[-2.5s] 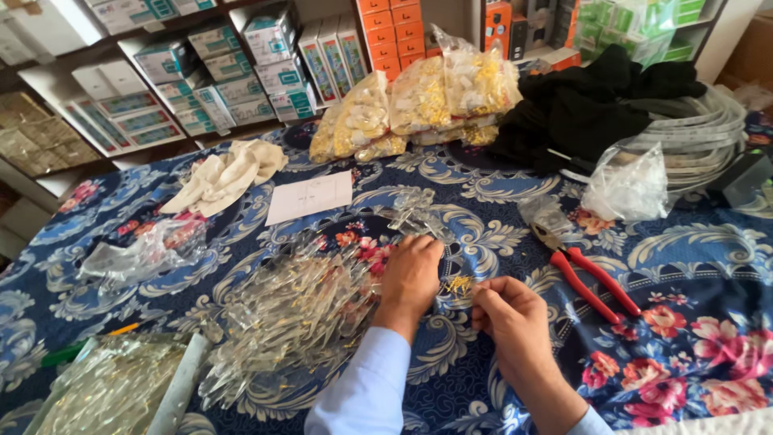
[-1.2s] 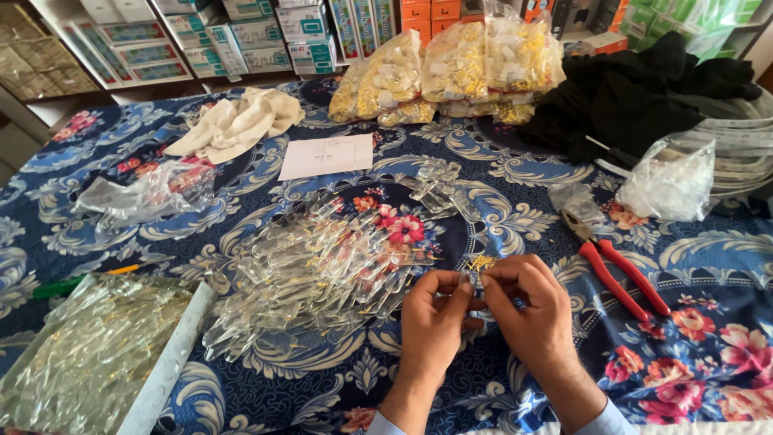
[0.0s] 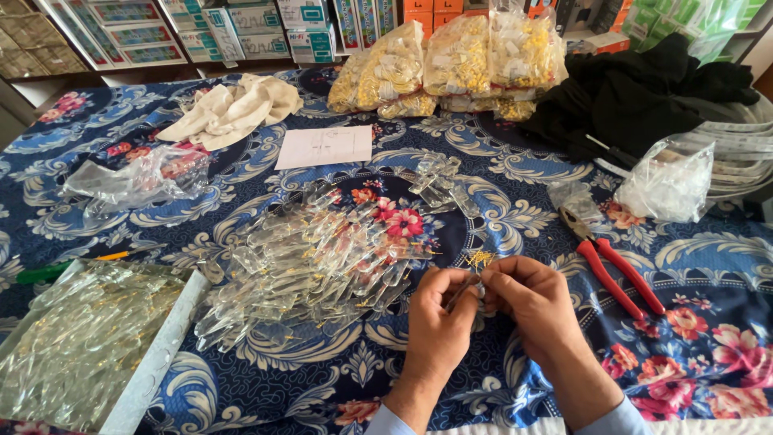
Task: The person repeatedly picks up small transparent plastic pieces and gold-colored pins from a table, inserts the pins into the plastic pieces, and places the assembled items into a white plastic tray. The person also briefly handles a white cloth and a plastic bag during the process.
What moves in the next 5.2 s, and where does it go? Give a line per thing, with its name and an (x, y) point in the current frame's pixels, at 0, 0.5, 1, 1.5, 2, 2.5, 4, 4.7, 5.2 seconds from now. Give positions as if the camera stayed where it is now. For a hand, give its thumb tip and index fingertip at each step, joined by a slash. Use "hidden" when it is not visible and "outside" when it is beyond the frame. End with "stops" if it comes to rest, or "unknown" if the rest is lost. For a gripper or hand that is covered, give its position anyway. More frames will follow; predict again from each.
clear plastic piece: (465, 291) (461, 292) (463, 292) (463, 292) (357, 241) hidden hidden hidden hidden
gold pin: hidden hidden hidden hidden hidden hidden (471, 271) (476, 271) (492, 264)
left hand: (476, 289)/(475, 284) (476, 289)/(471, 291) (478, 289)/(472, 288) (479, 290)/(474, 295) (387, 260)/(386, 255) (403, 262)/(396, 254) (468, 276)/(465, 270) (472, 271)/(472, 273) (463, 267)/(467, 269)
right hand: (491, 272)/(485, 273) (488, 280)/(483, 282) (490, 274)/(483, 278) (490, 282)/(484, 284) (486, 273)/(478, 280) (535, 253)/(526, 259) (478, 269)/(472, 277) (491, 272)/(482, 270) (504, 264)/(496, 264)

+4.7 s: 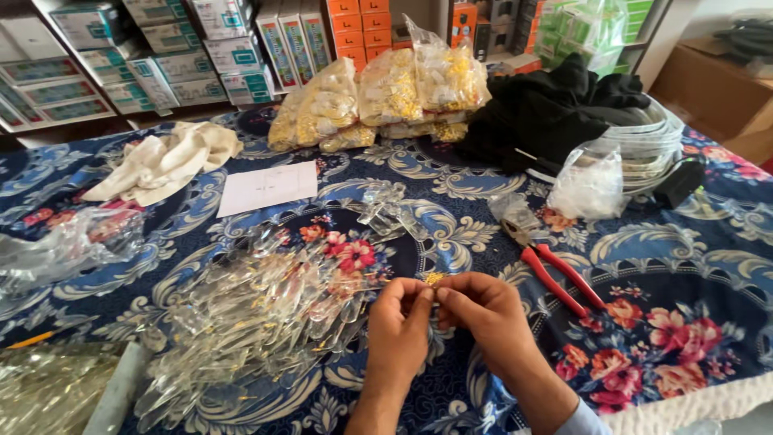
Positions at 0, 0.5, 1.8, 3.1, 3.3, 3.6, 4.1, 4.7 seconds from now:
clear plastic piece: (411, 225) (411, 225) (398, 291) (423, 301) (426, 304) (426, 306) (419, 315) (420, 316)
gold pin: (434, 291) (448, 281) (443, 278) (429, 295) (432, 295) (435, 294) (434, 301) (437, 301)
left hand: (430, 291)/(430, 294) (421, 289)/(425, 290) (407, 285)/(412, 284) (429, 300)/(433, 297) (431, 305)/(435, 299) (432, 311)/(435, 302) (433, 310)/(431, 313) (434, 310)/(434, 313)
right hand: (447, 291)/(440, 290) (459, 280)/(452, 281) (451, 280)/(449, 277) (438, 297)/(438, 288) (441, 297)/(442, 291) (445, 291)/(440, 293) stops

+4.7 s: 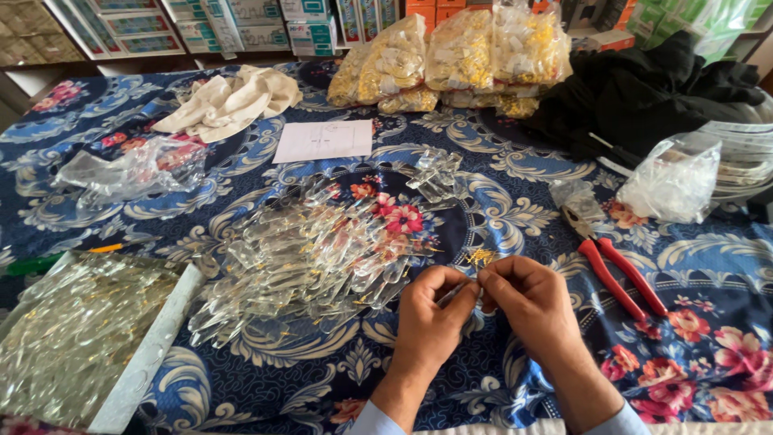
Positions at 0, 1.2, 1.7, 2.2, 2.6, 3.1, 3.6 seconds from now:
clear plastic piece: (461, 290) (357, 237) hidden hidden hidden hidden hidden
left hand: (475, 288)/(474, 290) (371, 249)/(368, 257) (403, 251)/(392, 247) (456, 267)/(453, 254) (465, 270)/(466, 269) (462, 266)/(469, 268) (466, 266)/(471, 266)
right hand: (486, 274)/(481, 278) (508, 264)/(507, 263) (488, 274)/(490, 272) (486, 275)/(492, 271) (480, 285)/(481, 279) (483, 276)/(482, 278) (483, 270)/(477, 277)

